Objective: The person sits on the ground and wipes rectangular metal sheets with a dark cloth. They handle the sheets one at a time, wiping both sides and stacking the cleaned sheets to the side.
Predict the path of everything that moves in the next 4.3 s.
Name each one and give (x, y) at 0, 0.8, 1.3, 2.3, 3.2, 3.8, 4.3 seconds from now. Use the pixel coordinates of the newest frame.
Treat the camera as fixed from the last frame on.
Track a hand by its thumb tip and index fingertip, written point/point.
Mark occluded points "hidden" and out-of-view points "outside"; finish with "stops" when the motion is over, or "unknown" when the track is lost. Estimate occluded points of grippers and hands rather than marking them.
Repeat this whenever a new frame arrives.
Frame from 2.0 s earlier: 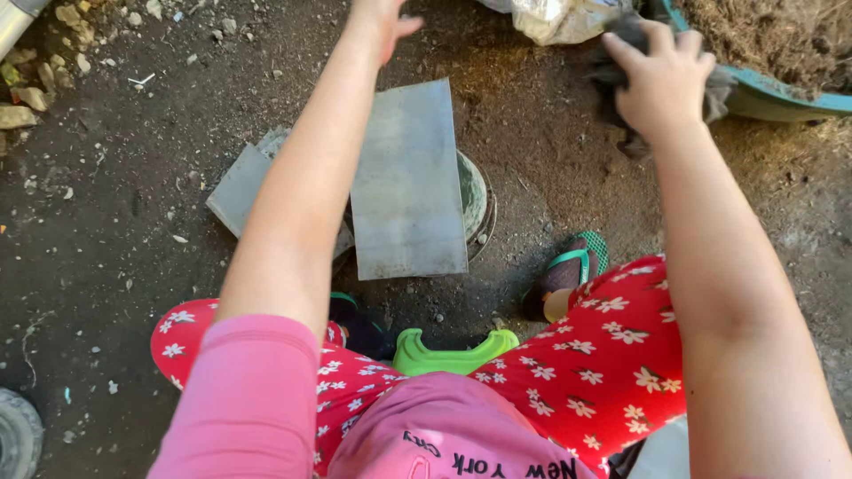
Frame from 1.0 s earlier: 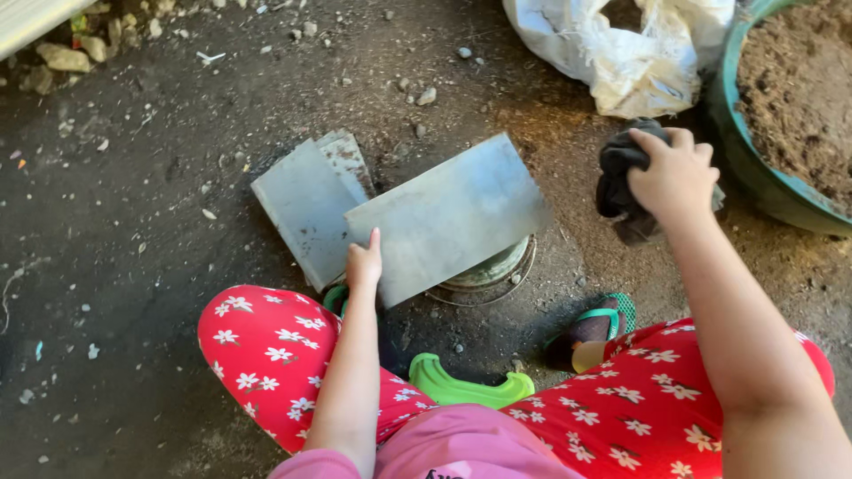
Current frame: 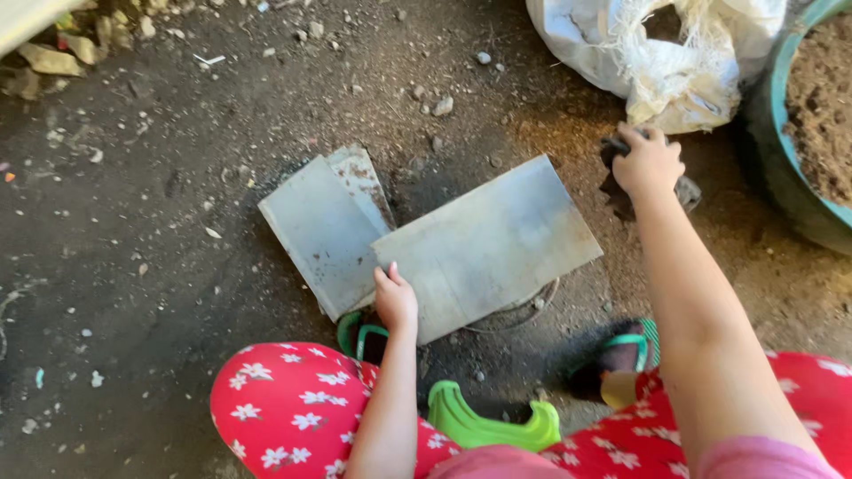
dark cloth: (636, 180) (652, 236) (471, 241) (534, 241) stops
rectangular metal sheet: (486, 247) (477, 249) (477, 254) (465, 258) stops
left hand: (392, 264)/(381, 269) (385, 257)/(374, 261) (386, 256)/(378, 263) (475, 265)/(478, 258) (513, 300)/(514, 292) (511, 296)/(515, 295) (509, 294)/(517, 294)
right hand: (610, 159)/(614, 121) (646, 208)/(658, 184) (459, 260)/(456, 241) (574, 260)/(514, 253) (589, 300)/(515, 282) (575, 300)/(512, 282) (573, 303)/(517, 281)

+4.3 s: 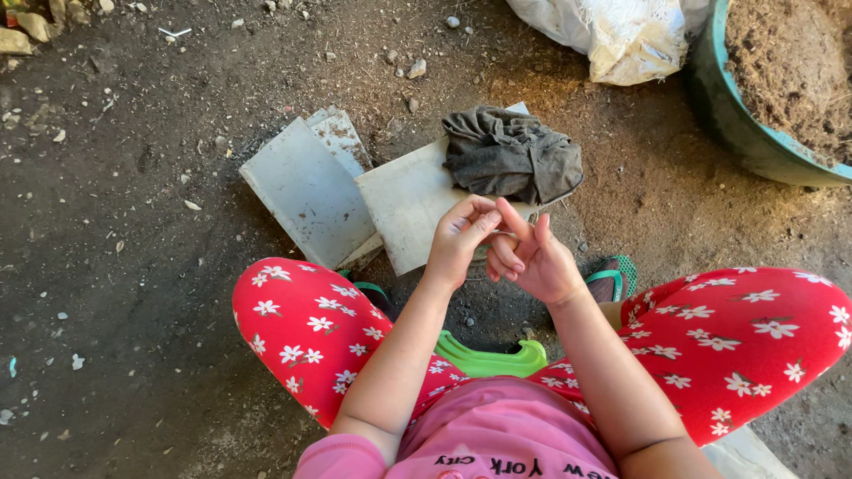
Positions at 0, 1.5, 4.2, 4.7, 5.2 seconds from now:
dark cloth: (513, 154) (488, 201) hidden (479, 180) (479, 180)
rectangular metal sheet: (449, 188) (466, 192) (295, 106) (375, 84) outside
left hand: (491, 213)/(498, 214) (386, 220)/(388, 214) (255, 226)/(272, 226) (301, 202)/(305, 186) (441, 172)/(436, 160)
right hand: (550, 215)/(497, 201) (484, 226)/(493, 200) unknown

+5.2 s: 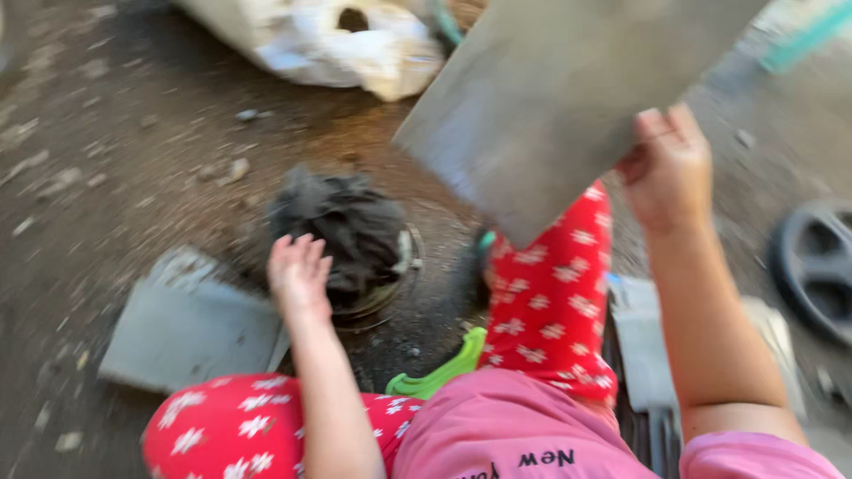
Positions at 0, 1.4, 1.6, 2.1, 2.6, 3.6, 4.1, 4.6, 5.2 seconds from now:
dark cloth: (338, 233) (338, 233) (338, 233) (338, 233) (336, 214) (354, 200) (389, 87) (310, 259) (386, 147)
rectangular metal sheet: (572, 87) outside outside hidden hidden hidden hidden hidden hidden
rectangular metal sheet: (193, 339) (193, 339) (193, 339) (193, 339) (194, 342) (160, 298) (319, 214) (350, 223) (338, 256)
left hand: (294, 250)/(287, 241) (206, 294)/(201, 288) (194, 311)/(195, 300) (208, 370)/(185, 380) (243, 395)/(244, 414) (132, 384)/(135, 382) (230, 277)/(238, 276) (272, 305)/(277, 304) (270, 324)/(275, 323)
right hand: (646, 118)/(645, 98) outside (791, 329)/(813, 311) (308, 263)/(285, 212) (316, 257)/(304, 237) (346, 176)/(344, 166) (321, 38)/(325, 16) (263, 306)/(245, 275) (371, 126)/(344, 110)

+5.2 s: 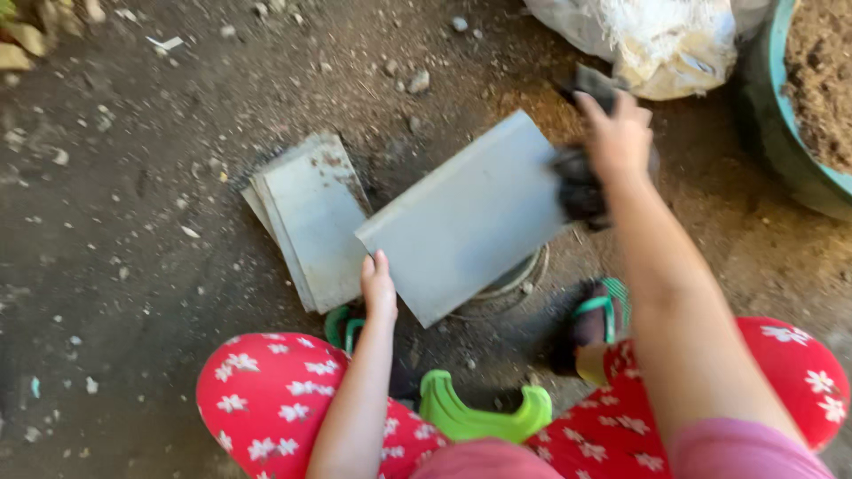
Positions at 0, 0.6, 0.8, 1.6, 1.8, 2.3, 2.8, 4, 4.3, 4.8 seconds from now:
dark cloth: (592, 153) (441, 214) (492, 192) (656, 153) (529, 149) (569, 198) (635, 143) (757, 166) (760, 169) (666, 180)
rectangular metal sheet: (466, 217) (493, 225) (498, 253) (501, 225) (476, 220) (453, 209) (450, 200) (423, 203) (431, 175) (454, 203)
left hand: (379, 250)/(382, 249) (375, 233)/(362, 232) (386, 234)/(381, 229) (394, 233)/(397, 244) (379, 232)/(384, 242) (366, 244)/(368, 253) (514, 153)/(539, 160) (520, 216)/(531, 185) (519, 93)/(517, 91) (354, 215)/(357, 218)
right hand: (595, 125)/(580, 94) (393, 221)/(378, 200) (450, 199)/(435, 178) (624, 113)/(624, 90) (537, 155)/(519, 135) (559, 224)/(556, 198) (635, 165)/(642, 125) (769, 144)/(785, 109) (772, 140)/(790, 106) (676, 147)/(678, 113)

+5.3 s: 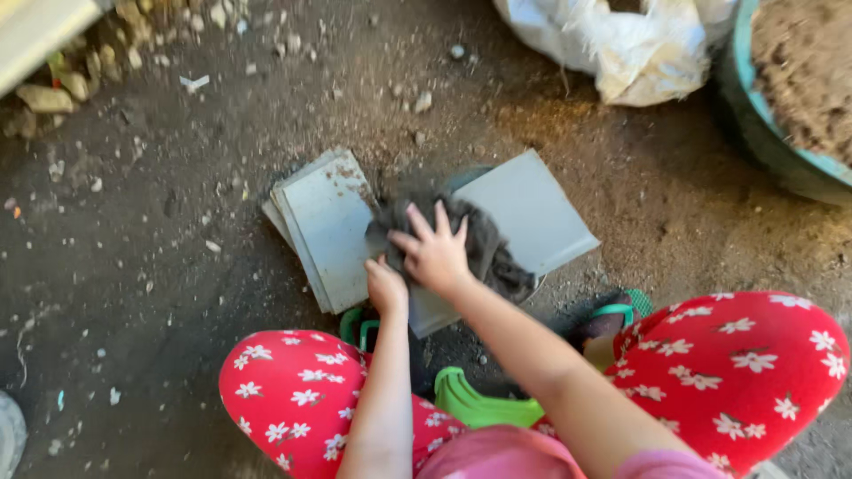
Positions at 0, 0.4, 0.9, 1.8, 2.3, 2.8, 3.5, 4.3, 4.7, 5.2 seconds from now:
dark cloth: (453, 239) (594, 154) (462, 248) (478, 84) (617, 119) (546, 200) (667, 17) (558, 143) (570, 247) (621, 204)
rectangular metal sheet: (490, 237) (484, 250) (481, 235) (438, 180) (470, 180) (463, 182) (526, 122) (499, 121) (516, 126) (480, 210)
left hand: (384, 253)/(378, 261) (383, 264)/(379, 268) (374, 257)/(372, 261) (360, 176)/(358, 171) (366, 203)/(366, 201) (357, 211)/(362, 210) (489, 205)/(486, 165) (512, 54)/(486, 55) (497, 91)/(479, 76) (395, 226)/(398, 214)
right hand: (410, 255)/(393, 230) (566, 133)/(564, 115) (439, 254)/(426, 226) (515, 100)/(488, 69) (621, 113)/(606, 99) (561, 157)/(553, 140) (614, 21)/outside (603, 98)/(596, 69) (590, 202)/(588, 190) (663, 175)/(655, 155)

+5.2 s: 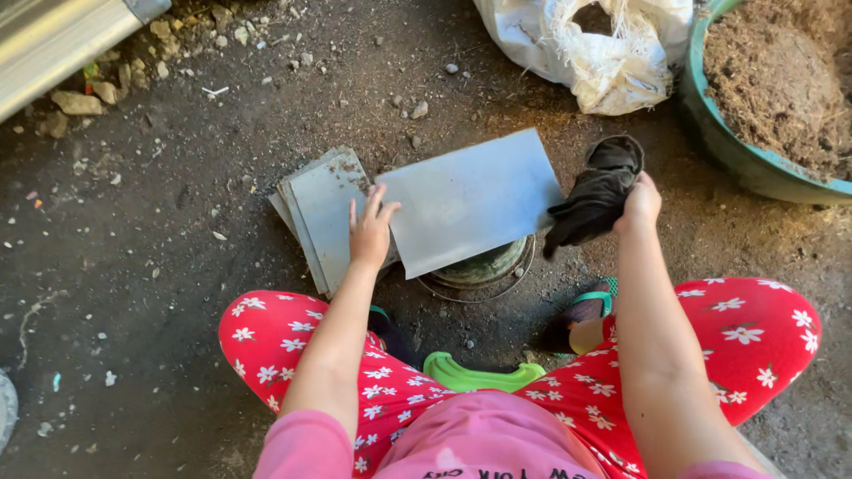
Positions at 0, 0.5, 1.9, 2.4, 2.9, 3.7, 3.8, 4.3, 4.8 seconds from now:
dark cloth: (595, 196) (437, 215) (556, 146) (630, 144) (642, 134) (531, 144) (472, 165) (483, 196) (596, 136)
rectangular metal sheet: (469, 201) (488, 214) (474, 215) (470, 200) (465, 203) (470, 216) (473, 224) (486, 239) (485, 239)
left hand: (391, 213)/(394, 203) (402, 243)/(413, 239) (390, 237)/(390, 249) (477, 299)/(484, 303) (478, 154)/(460, 111) (384, 214)/(375, 216) (378, 235)/(377, 241) (388, 249)/(385, 249) (398, 235)/(406, 248)
right hand: (631, 168)/(623, 150) (450, 216)/(432, 195) (545, 139)/(549, 135) (653, 109)/(649, 94) (669, 101)/(661, 86) (542, 142)/(533, 121) (472, 173)/(462, 161) (462, 201)/(456, 182) (610, 116)/(612, 103)

